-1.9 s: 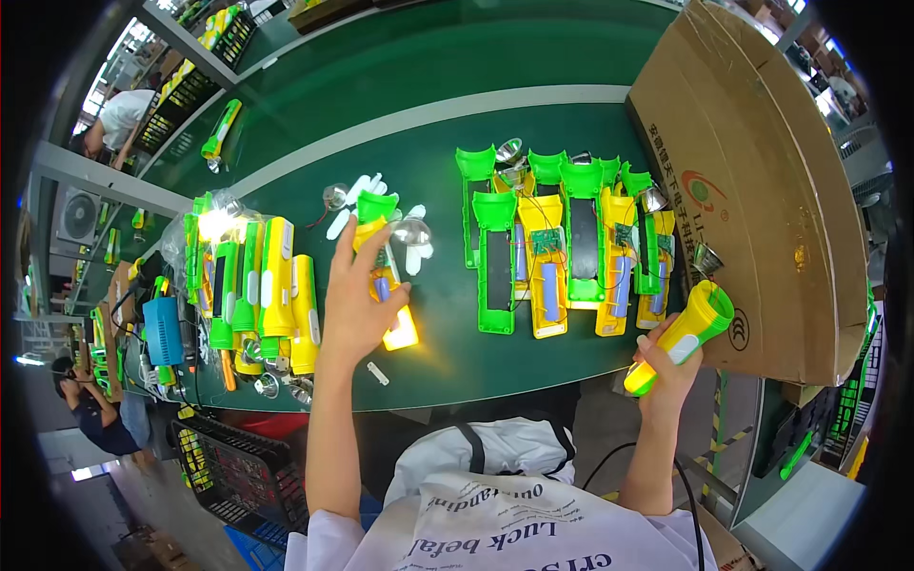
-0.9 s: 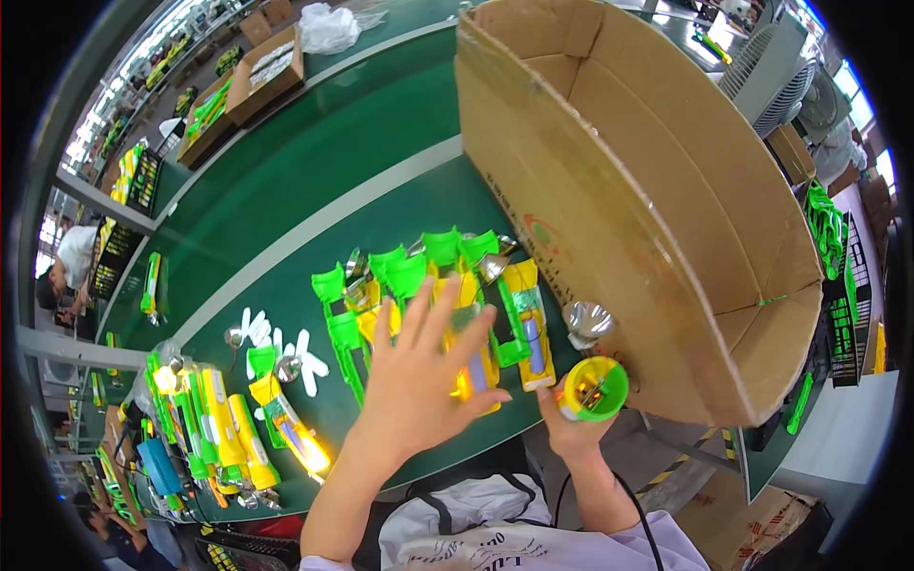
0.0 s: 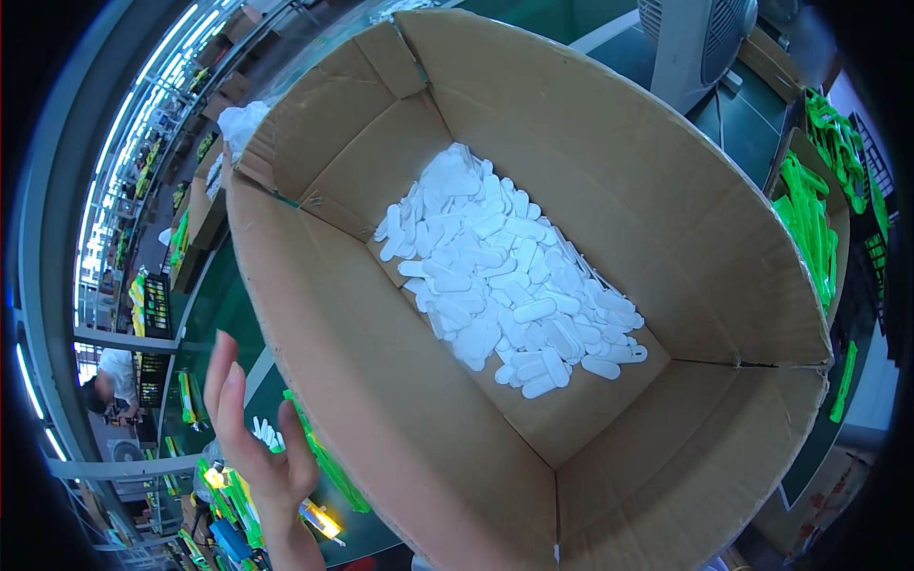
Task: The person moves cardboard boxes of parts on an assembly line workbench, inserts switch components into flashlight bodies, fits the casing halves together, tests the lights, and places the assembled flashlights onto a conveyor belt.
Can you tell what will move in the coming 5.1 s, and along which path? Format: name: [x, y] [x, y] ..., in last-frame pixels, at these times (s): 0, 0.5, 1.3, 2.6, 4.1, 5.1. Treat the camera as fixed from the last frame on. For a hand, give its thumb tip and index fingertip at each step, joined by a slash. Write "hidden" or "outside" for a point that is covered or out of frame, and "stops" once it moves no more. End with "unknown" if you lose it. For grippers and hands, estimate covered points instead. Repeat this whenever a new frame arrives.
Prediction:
assembled yellow and green flashlight: hidden hidden [448, 561] [430, 522] [220, 534] [250, 511]
large deep cardboard box: [521, 293] [472, 319] [571, 224] [582, 178] stops
left hand: [311, 404]/[258, 358] [345, 444]/[323, 400] [342, 183]/[359, 141] [394, 555]/[373, 546] [381, 542]/[388, 535] [392, 522]/[398, 518]
right hand: [454, 544]/[438, 514] [447, 529]/[426, 498] [478, 542]/[476, 531] [390, 524]/[409, 489] [236, 562]/[232, 543] [255, 539]/[256, 521]

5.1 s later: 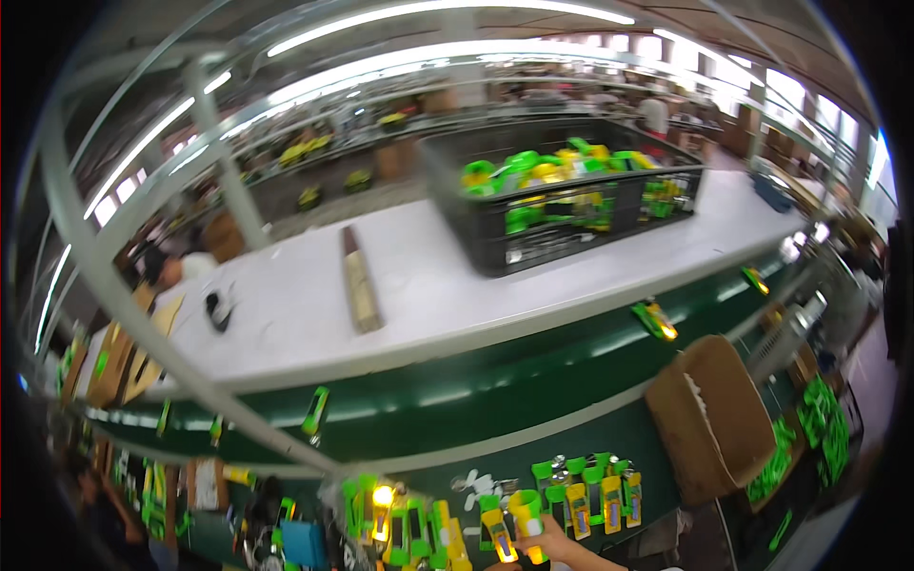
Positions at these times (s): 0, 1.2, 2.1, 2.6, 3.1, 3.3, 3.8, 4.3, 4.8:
assembled yellow and green flashlight: [528, 522] [537, 539] [562, 551] [568, 545] [580, 555] [585, 558] [596, 566] outside outside
shallow cardboard box of white switches: [506, 309] [506, 309] [506, 309] [506, 309] [516, 286] [516, 297] [537, 359] [590, 459] [547, 553]
left hand: [529, 562]/[521, 563] outside outside [502, 366]/[498, 365] [499, 326]/[497, 309] [498, 336]/[498, 325] [505, 377]/[508, 360] [558, 463]/[565, 447] [497, 552]/[499, 547]
right hand: [516, 543]/[518, 532] [522, 561]/[525, 547] [541, 570]/[546, 561] [557, 558]/[559, 546] [586, 541]/[589, 528] [589, 534]/[596, 519] outside/[578, 567] outside outside

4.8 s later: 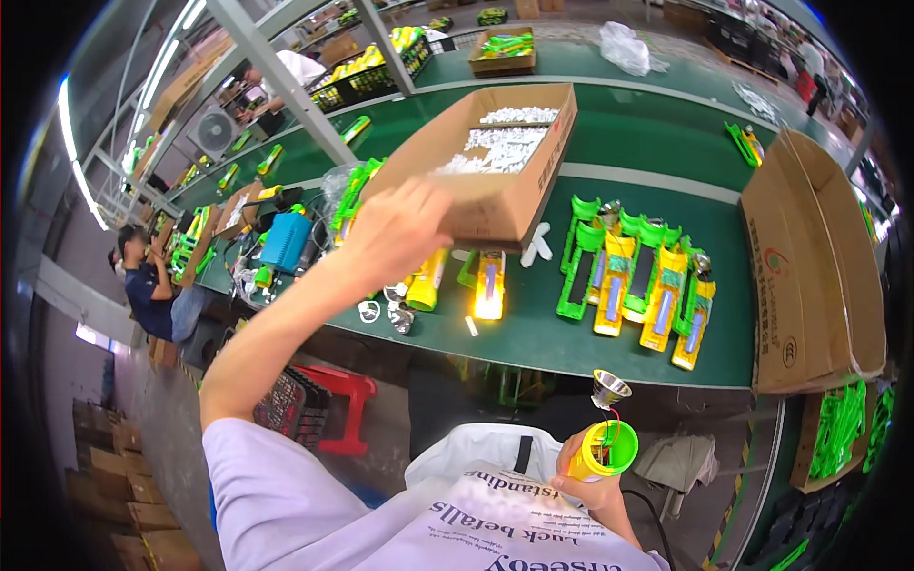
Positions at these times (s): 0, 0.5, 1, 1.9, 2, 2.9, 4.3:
assembled yellow and green flashlight: [601, 453] [536, 428] [513, 430] [507, 430] [524, 429] [637, 414] [635, 389]
shallow cardboard box of white switches: [486, 160] [329, 190] [317, 189] [514, 130] [617, 113] [883, 220] [839, 237]
left hand: [445, 237]/[442, 205] [311, 279]/[301, 264] [265, 268]/[253, 253] [362, 257]/[349, 244] [431, 233]/[422, 222] [815, 224]/[824, 213] [611, 321]/[615, 305]
right hand: [548, 480]/[568, 465] [497, 463]/[513, 447] [482, 460]/[490, 437] [490, 465]/[509, 409] [507, 463]/[531, 407] [614, 433]/[628, 403] [619, 419]/[612, 386]

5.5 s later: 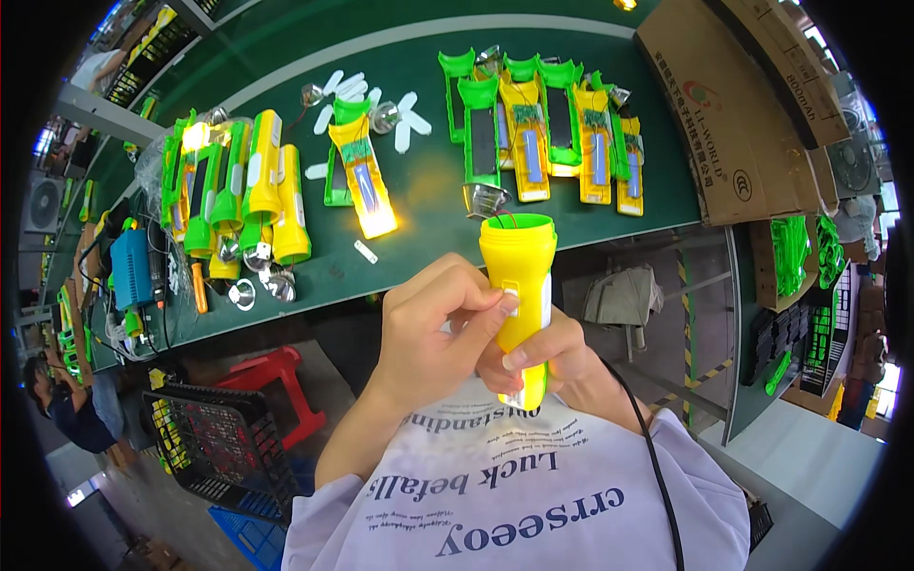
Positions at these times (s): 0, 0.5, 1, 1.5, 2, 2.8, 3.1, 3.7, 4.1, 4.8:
assembled yellow and green flashlight: [521, 307] [512, 335] [500, 345] [505, 342] [510, 337] [472, 356] [387, 120] [292, 15] stops
small white switch: [510, 298] [495, 320] hidden hidden hidden hidden hidden hidden hidden hidden
left hand: [506, 298]/[487, 307] [495, 326]/[510, 298] [476, 323]/[494, 311] [483, 321]/[506, 307] [488, 320]/[504, 305] [459, 377]/[464, 308] [364, 186]/[354, 145] [300, 13]/[283, 31] outside outside
right hand: [516, 358]/[485, 335] [507, 383]/[485, 368] [487, 390]/[477, 379] [491, 379]/[478, 364] [494, 378]/[485, 367] [500, 335]/[493, 307] [572, 229]/[594, 209] [584, 251]/[588, 250] [580, 243]/[586, 249] [636, 178]/[644, 184]

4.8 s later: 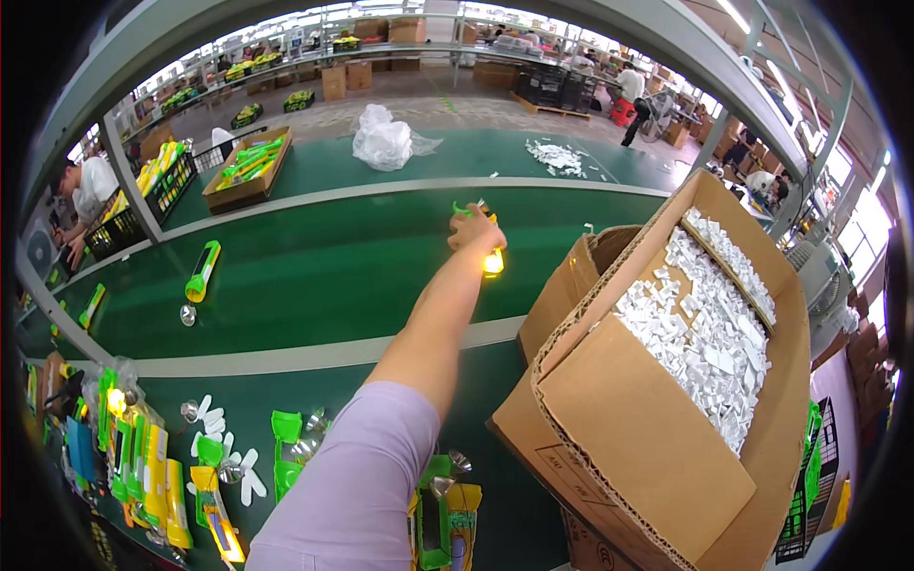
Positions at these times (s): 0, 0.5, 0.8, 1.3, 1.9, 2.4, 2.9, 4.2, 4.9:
flashlight with loose green and yellow halves: [484, 240] [455, 254] [338, 302] [212, 549] outside outside outside outside outside
white oval plastic piece: [246, 490] [246, 490] [246, 490] [246, 490] [246, 490] [246, 490] [246, 490] [246, 490] [265, 497]
left hand: [509, 248]/[471, 208] [472, 255]/[436, 224] [367, 286]/[357, 273] [245, 536]/[194, 477] outside/[243, 551] outside/[234, 558] outside/[246, 570] outside [268, 478]/[268, 473]
right hand: [466, 556]/[470, 565] outside outside [245, 530]/[218, 498] [280, 559]/[253, 548] [290, 568]/[257, 553] [288, 568]/[266, 553] outside/[304, 570] outside

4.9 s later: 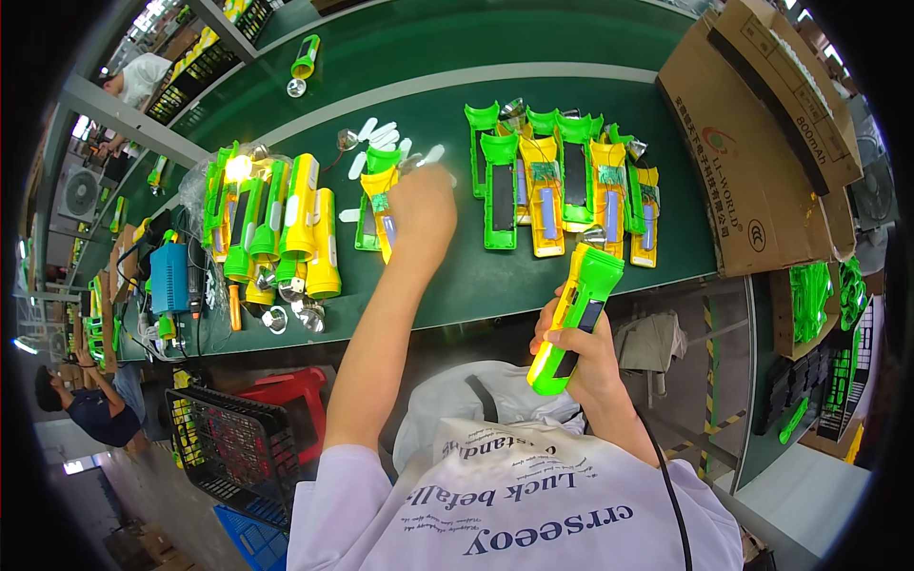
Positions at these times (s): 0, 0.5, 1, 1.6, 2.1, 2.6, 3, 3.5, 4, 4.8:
flashlight with loose green and yellow halves: [574, 317] [588, 325] [583, 326] [579, 331] [577, 337] [565, 332] [555, 345] [552, 348] [557, 346] [566, 335]
white oval plastic piece: [444, 197] [455, 203] [457, 226] [470, 235] [474, 258] [478, 287] [483, 317] [513, 350] [518, 345] [526, 336]
left hand: [433, 192]/[431, 187] [439, 207]/[445, 196] [449, 237]/[448, 215] [455, 247]/[453, 228] [457, 248]/[465, 219] [446, 246]/[451, 235] [472, 323]/[477, 295] [509, 365]/[515, 337] [519, 359]/[524, 331] [524, 359]/[530, 325]
right hand: [549, 336]/[555, 292] [560, 347]/[570, 301] [555, 350]/[564, 303] [554, 363]/[558, 308] [552, 368]/[552, 315] [537, 366]/[541, 317] [522, 386]/[528, 348] [520, 388]/[523, 338] [520, 381]/[529, 335] [529, 375]/[531, 340]

